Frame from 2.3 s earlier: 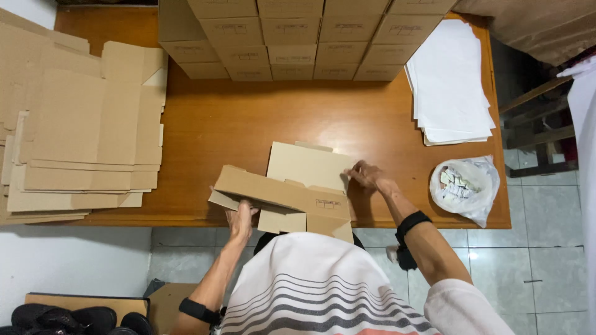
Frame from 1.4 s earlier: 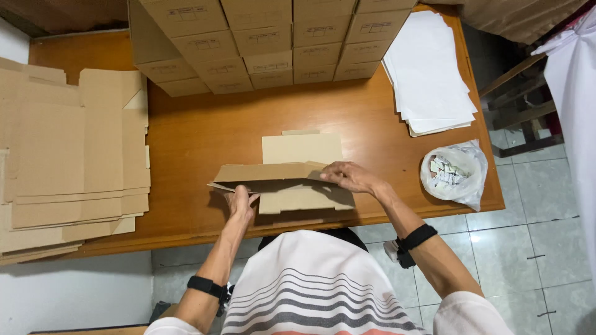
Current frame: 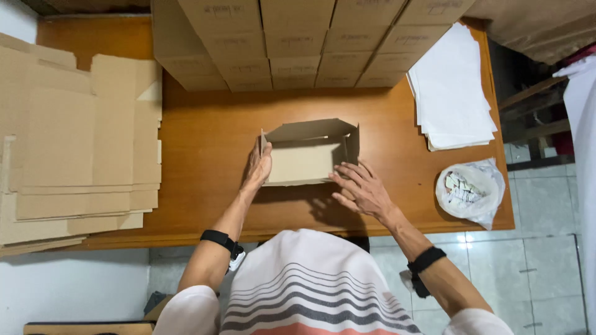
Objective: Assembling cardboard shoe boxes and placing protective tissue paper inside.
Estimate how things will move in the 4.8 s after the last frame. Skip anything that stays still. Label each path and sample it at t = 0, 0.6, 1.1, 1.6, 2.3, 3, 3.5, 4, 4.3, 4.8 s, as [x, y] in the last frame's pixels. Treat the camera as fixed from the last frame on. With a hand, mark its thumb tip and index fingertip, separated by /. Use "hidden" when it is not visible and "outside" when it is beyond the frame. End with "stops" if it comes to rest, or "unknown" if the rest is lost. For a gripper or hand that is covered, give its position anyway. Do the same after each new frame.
brown cardboard shoe box: [309, 154] [311, 152] [317, 150] [317, 147] [309, 146] [310, 147] [311, 151] [309, 153] [309, 152] [315, 142]
left hand: [268, 143]/[262, 135] [267, 144]/[259, 130] [292, 166]/[288, 156] [282, 152]/[279, 132] [290, 149]/[258, 120] [289, 147]/[257, 119] [280, 142]/[270, 130] [286, 149]/[264, 124] [266, 135]/[257, 134] [249, 141]/[260, 147]
right hand: [335, 195]/[331, 173] [345, 162]/[349, 146] [344, 161]/[349, 147] [386, 147]/[377, 139] [333, 149]/[351, 139] [337, 151]/[357, 126] [347, 134]/[353, 122] [332, 144]/[349, 131] [362, 132]/[360, 133] [396, 134]/[370, 146]

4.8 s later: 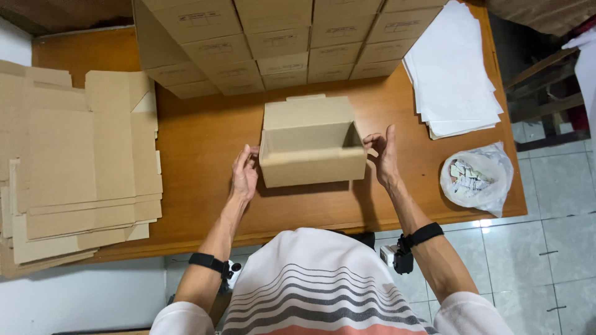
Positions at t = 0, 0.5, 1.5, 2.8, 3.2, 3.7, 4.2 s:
brown cardboard shoe box: [311, 144] [314, 147] [301, 154] [338, 140] [348, 142] [325, 154] [316, 157]
white tissue paper sheet: [452, 67] [452, 67] [452, 67] [445, 76] [346, 131] [309, 135] [314, 145]
left hand: [244, 149]/[255, 153] [285, 161]/[266, 146] [257, 160]/[262, 161] [296, 150]/[279, 144] [300, 153]/[294, 138] [268, 147]/[275, 142] [280, 139]/[277, 136]
right hand: [395, 129]/[369, 143] [353, 154]/[363, 144] [370, 142]/[366, 146] [426, 116]/[431, 109] [340, 175]/[339, 167] [310, 183]/[315, 178] [332, 150]/[342, 125]

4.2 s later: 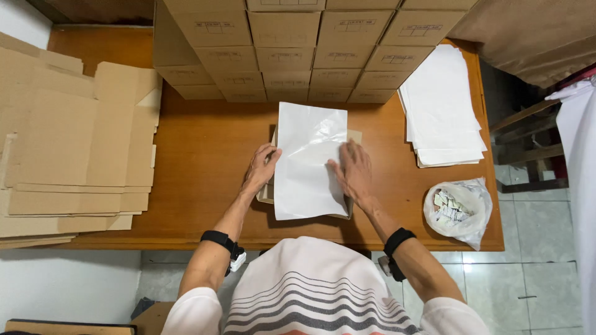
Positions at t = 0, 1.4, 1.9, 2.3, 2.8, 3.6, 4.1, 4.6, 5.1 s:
brown cardboard shoe box: [310, 172] [310, 163] [312, 159] [309, 158] stops
white tissue paper sheet: [310, 161] [312, 153] [320, 148] [318, 148] [313, 152] [326, 151] [334, 154] stops
left hand: [279, 151]/[276, 149] [287, 155]/[280, 152] [292, 159]/[290, 148] [295, 159]/[293, 145] [288, 159]/[287, 144] [282, 160]/[275, 131] [282, 158]/[274, 131] [285, 158]/[274, 132] [287, 159]/[275, 134]
right hand: [326, 167]/[338, 146] [339, 160]/[337, 134] [318, 189]/[306, 175] [312, 199]/[299, 178] [314, 167]/[311, 153] [416, 183]/[417, 180] [427, 202]/[427, 202] [443, 197]/[439, 194] [446, 194]/[451, 195]

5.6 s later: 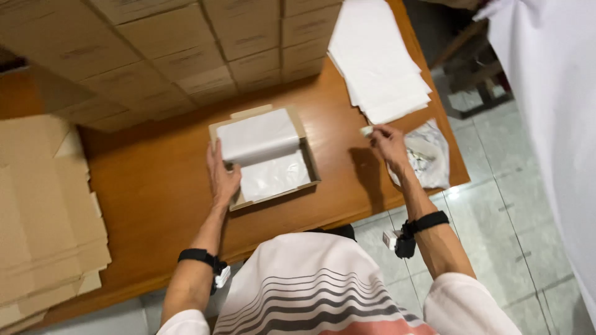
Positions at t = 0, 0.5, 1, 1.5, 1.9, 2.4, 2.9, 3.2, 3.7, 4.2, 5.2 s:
brown cardboard shoe box: [264, 159] [260, 162] [256, 161] [257, 160] [257, 160] [258, 143] [257, 142] [258, 140] [258, 144] [264, 160] [261, 157]
white tissue paper sheet: [264, 154] [240, 169] [226, 172] [240, 187] [234, 179] [234, 179] [234, 179] [234, 179] [234, 179] hidden hidden
small white silica gel packet: [367, 130] [266, 175] hidden hidden hidden hidden hidden hidden hidden hidden hidden
left hand: [236, 166]/[216, 138] [225, 159]/[217, 151] [228, 166]/[229, 167] [227, 176]/[225, 172] [219, 183]/[206, 167] [221, 161]/[212, 151] [225, 179]/[221, 166] [231, 186]/[222, 165] [228, 190]/[216, 167] [234, 192]/[221, 174] [253, 187]/[248, 165]
right hand: [374, 134]/[368, 131] [285, 136]/[289, 126] [278, 152]/[288, 133] [291, 167]/[289, 156] [296, 158]/[297, 143] [302, 148]/[304, 139] [300, 167]/[303, 139] [309, 149]/[307, 141] [309, 140]/[302, 122] [313, 143]/[306, 138] [284, 178]/[281, 152]

